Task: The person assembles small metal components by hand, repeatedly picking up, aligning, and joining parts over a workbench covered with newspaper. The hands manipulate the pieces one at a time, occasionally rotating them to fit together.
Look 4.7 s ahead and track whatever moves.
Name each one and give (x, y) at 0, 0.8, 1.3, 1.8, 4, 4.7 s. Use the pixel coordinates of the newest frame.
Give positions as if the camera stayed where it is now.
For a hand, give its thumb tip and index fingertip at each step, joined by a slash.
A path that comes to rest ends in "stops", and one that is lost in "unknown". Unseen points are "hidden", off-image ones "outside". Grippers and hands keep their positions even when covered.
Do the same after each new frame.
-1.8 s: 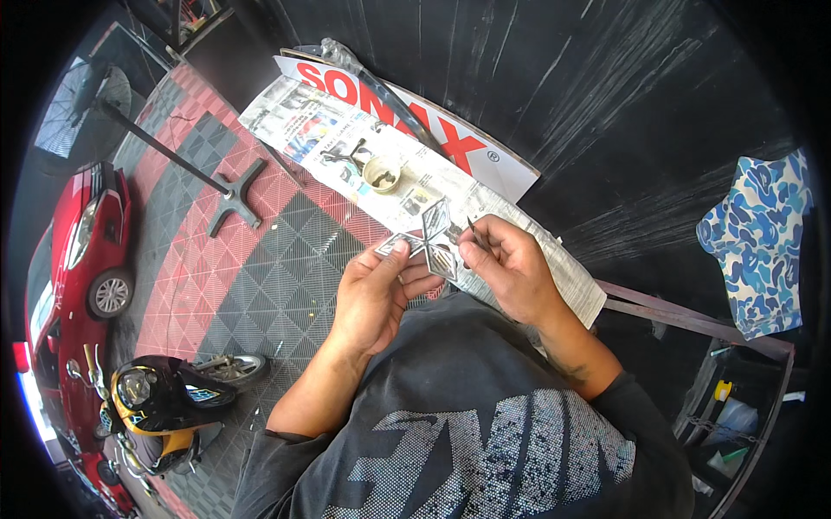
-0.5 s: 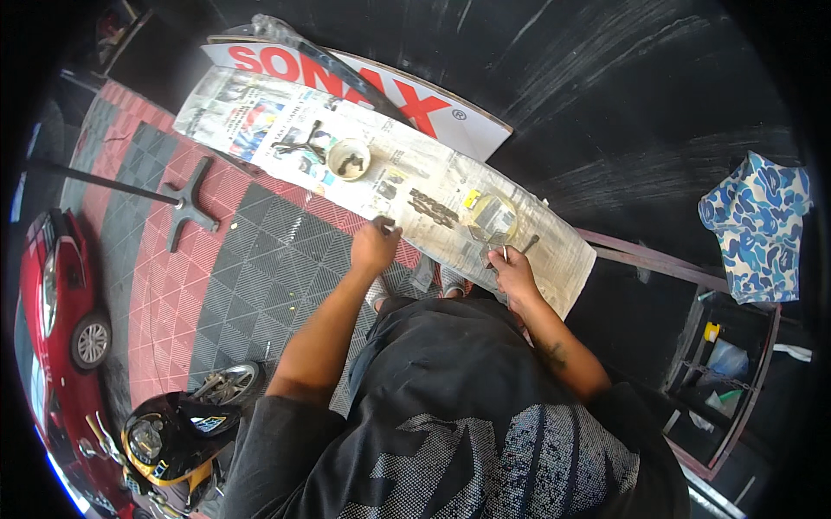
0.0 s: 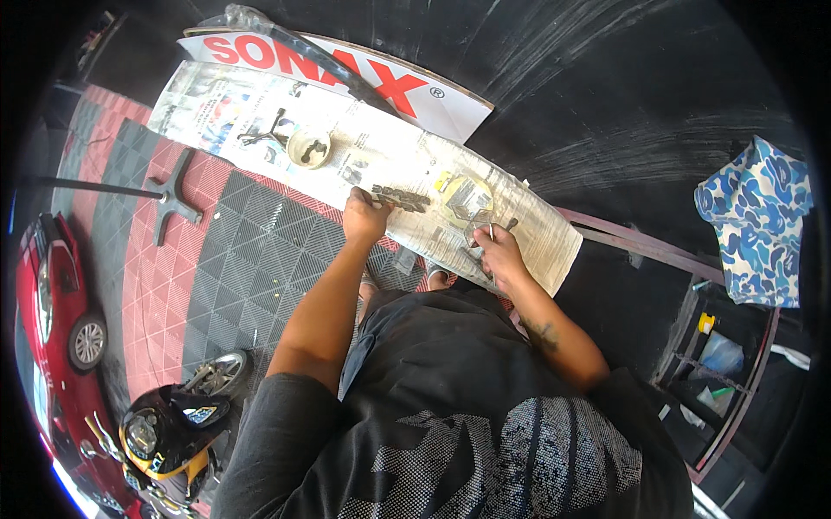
three-diamond Mitsubishi emblem: (476, 243) (408, 198) stops
chrome lettering badge: (400, 199) (417, 260) (353, 355) (321, 405) (336, 445) (331, 441)
thin metal blade: (491, 234) (469, 263) (441, 301) (417, 348) (347, 386) hidden
left hand: (387, 208)/(368, 203) (379, 257)/(366, 240) (320, 330)/(301, 307) (296, 376)/(270, 345) (339, 401)/(342, 382) (331, 391)/(333, 374)
right hand: (475, 230)/(474, 237) (429, 246)/(430, 255) (401, 323)/(390, 310) (376, 373)/(367, 356) (357, 393)/(355, 374) (353, 378)/(349, 362)

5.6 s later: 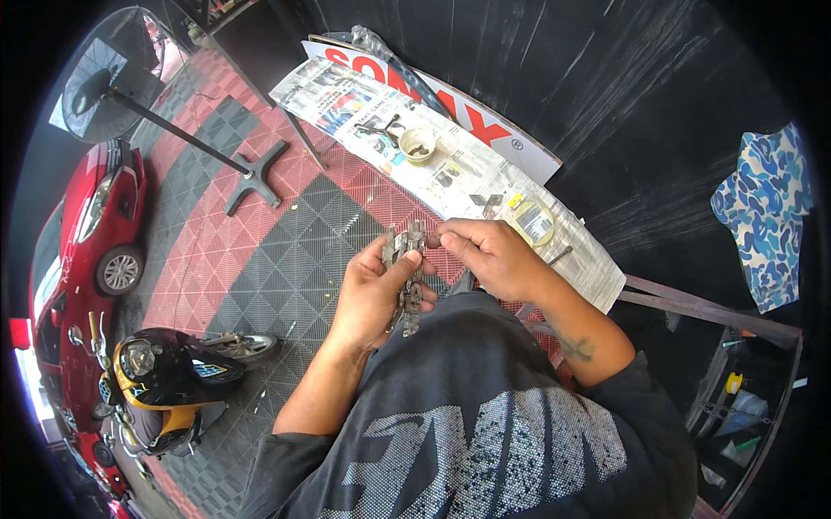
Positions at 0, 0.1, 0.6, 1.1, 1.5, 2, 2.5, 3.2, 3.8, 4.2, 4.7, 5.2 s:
chrome lettering badge: (406, 275) (406, 273) (406, 278) (405, 277) (405, 278) (406, 286) (399, 290) (397, 289) (393, 296) (406, 295) (420, 286) (418, 301)
thin metal blade: (434, 239) (432, 238) hidden hidden hidden hidden hidden hidden (471, 171) (439, 262) hidden hidden
left hand: (415, 251)/(423, 244) (414, 247)/(420, 240) (415, 256)/(422, 245) (413, 254)/(420, 246) (413, 253)/(419, 246) (415, 263)/(420, 252) (411, 265)/(417, 255) (409, 269)/(416, 255) (405, 272)/(415, 260) (420, 274)/(425, 255) (441, 282)/(440, 262) (431, 280)/(438, 252)
right hand: (442, 240)/(436, 241) (443, 239)/(440, 230) (442, 251)/(441, 237) (449, 249)/(442, 229) (441, 248)/(438, 232) (448, 253)/(442, 239) (450, 252)/(447, 239) (447, 258)/(445, 242) (472, 190)/(472, 173) (450, 259)/(429, 247) (447, 254)/(453, 248) (530, 197)/(526, 217)

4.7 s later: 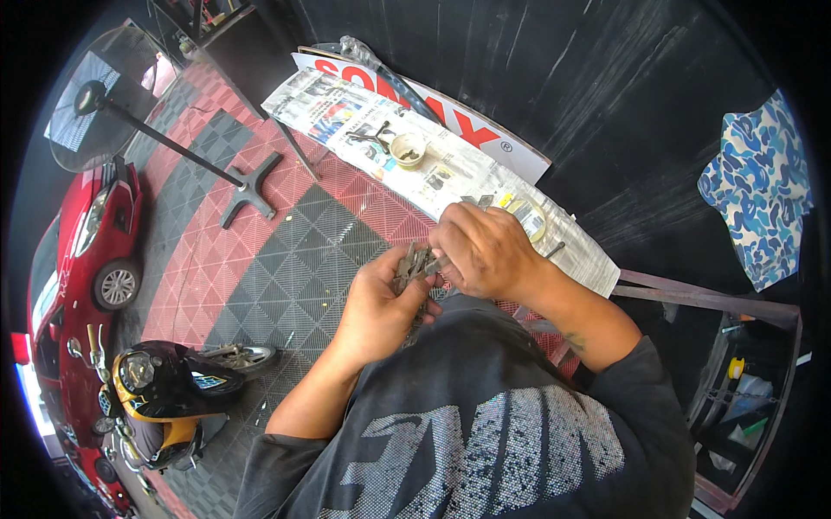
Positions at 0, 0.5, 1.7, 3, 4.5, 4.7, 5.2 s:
chrome lettering badge: (414, 279) (413, 293) (409, 293) (450, 279) (455, 271) (456, 272) (460, 281)
thin metal blade: hidden hidden (477, 222) (511, 219) hidden hidden hidden
left hand: (435, 274)/(433, 255) (425, 271)/(431, 245) (421, 271)/(423, 243) (400, 276)/(407, 256) (425, 264)/(418, 237) (424, 264)/(419, 241) (430, 264)/(424, 247)
right hand: (439, 246)/(445, 239) (517, 188)/(515, 208) (477, 231)/(476, 215) (471, 225)/(468, 233) (444, 278)/(443, 265) (443, 278)/(442, 258) (447, 289)/(440, 249)

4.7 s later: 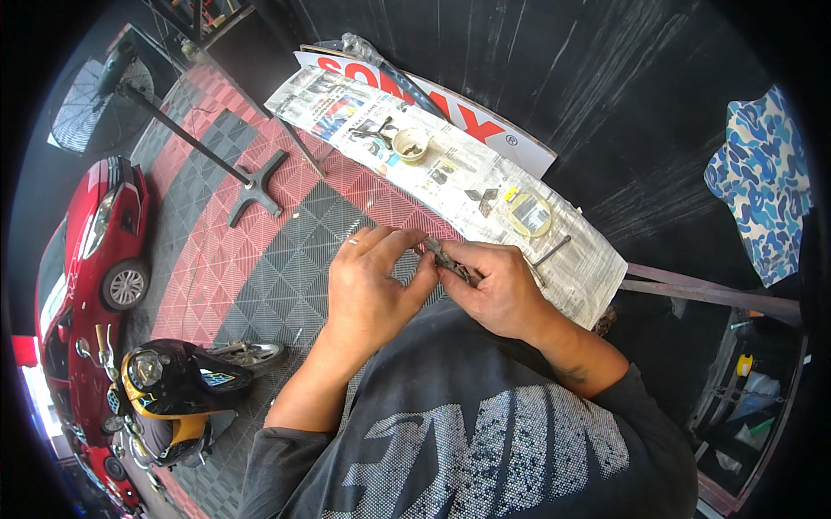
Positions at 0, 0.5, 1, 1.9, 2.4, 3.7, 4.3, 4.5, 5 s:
chrome lettering badge: (454, 266) (458, 275) (461, 275) (463, 272) (461, 262) (464, 265) (454, 263) (472, 286) (474, 281)
thin metal blade: hidden hidden (490, 249) hidden hidden (482, 243) (492, 244) (496, 245) (505, 242)
left hand: (421, 258)/(416, 236) (428, 258)/(420, 241) (435, 254)/(427, 237) (429, 245)/(430, 231) (428, 248)/(425, 228) (431, 252)/(430, 230) (415, 246)/(415, 240) (325, 197)/(329, 196) (398, 245)/(404, 221)
right hand: (441, 272)/(440, 253) (445, 283)/(438, 243) (447, 266)/(442, 262) (450, 273)/(448, 258) (450, 267)/(451, 263) (448, 262)/(443, 257) (444, 275)/(438, 262) (458, 277)/(448, 274) (463, 273)/(450, 267)

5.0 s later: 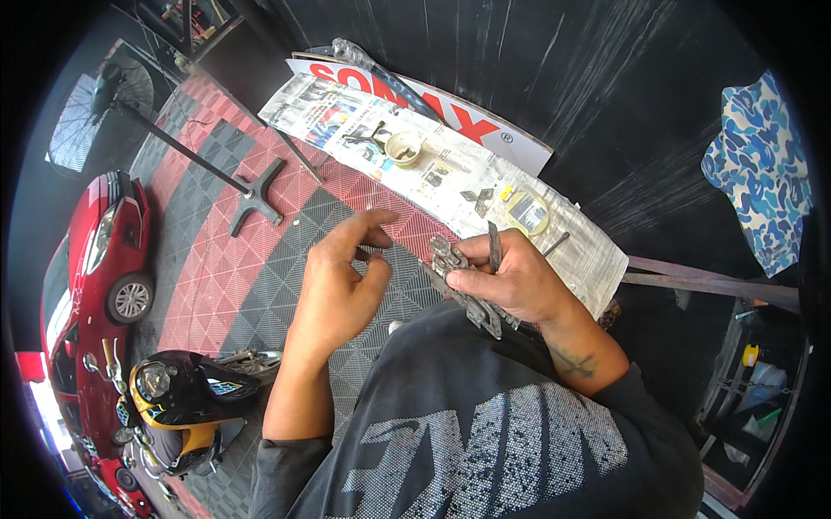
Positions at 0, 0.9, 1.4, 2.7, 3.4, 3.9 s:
chrome lettering badge: (465, 287) (456, 270) (459, 270) (457, 285) (451, 282) (458, 292)
left hand: (386, 255)/(391, 231) (417, 257)/(415, 247) (421, 262)/(418, 247) (416, 274)/(412, 262) (404, 246)/(406, 241) (387, 252)/(384, 243)

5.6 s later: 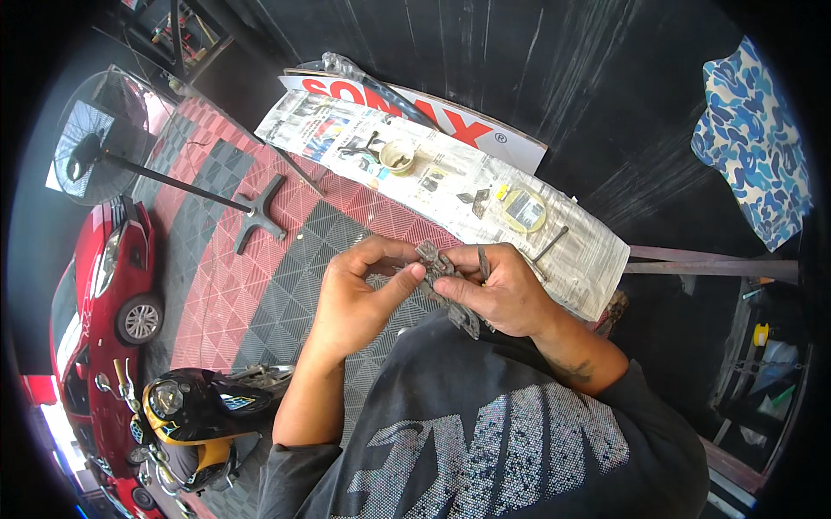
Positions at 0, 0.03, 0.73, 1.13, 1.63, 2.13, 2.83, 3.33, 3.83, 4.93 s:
chrome lettering badge: (448, 288) (448, 288) (440, 280) (440, 209) (466, 209) (461, 215) (447, 236) (348, 281) (253, 391) (238, 457)
thin metal blade: (483, 262) (483, 262) (469, 252) (500, 215) (508, 217) (505, 231) hidden hidden hidden hidden
left hand: (420, 270)/(415, 258) (421, 271)/(415, 257) (406, 252)/(406, 236) (390, 242)/(387, 232) (423, 267)/(413, 236) (430, 250)/(418, 230) (416, 270)/(420, 256) (342, 320)/(340, 305) (261, 408)/(257, 394) (254, 469)/(251, 461)
right hand: (437, 284)/(434, 283) (437, 283)/(435, 282) (430, 279)/(423, 270) (455, 218)/(444, 214) (461, 219)/(456, 223) (451, 232)/(447, 230) (427, 255)/(427, 254) (346, 295)/(338, 283) (254, 409)/(251, 402) (243, 474)/(243, 468)

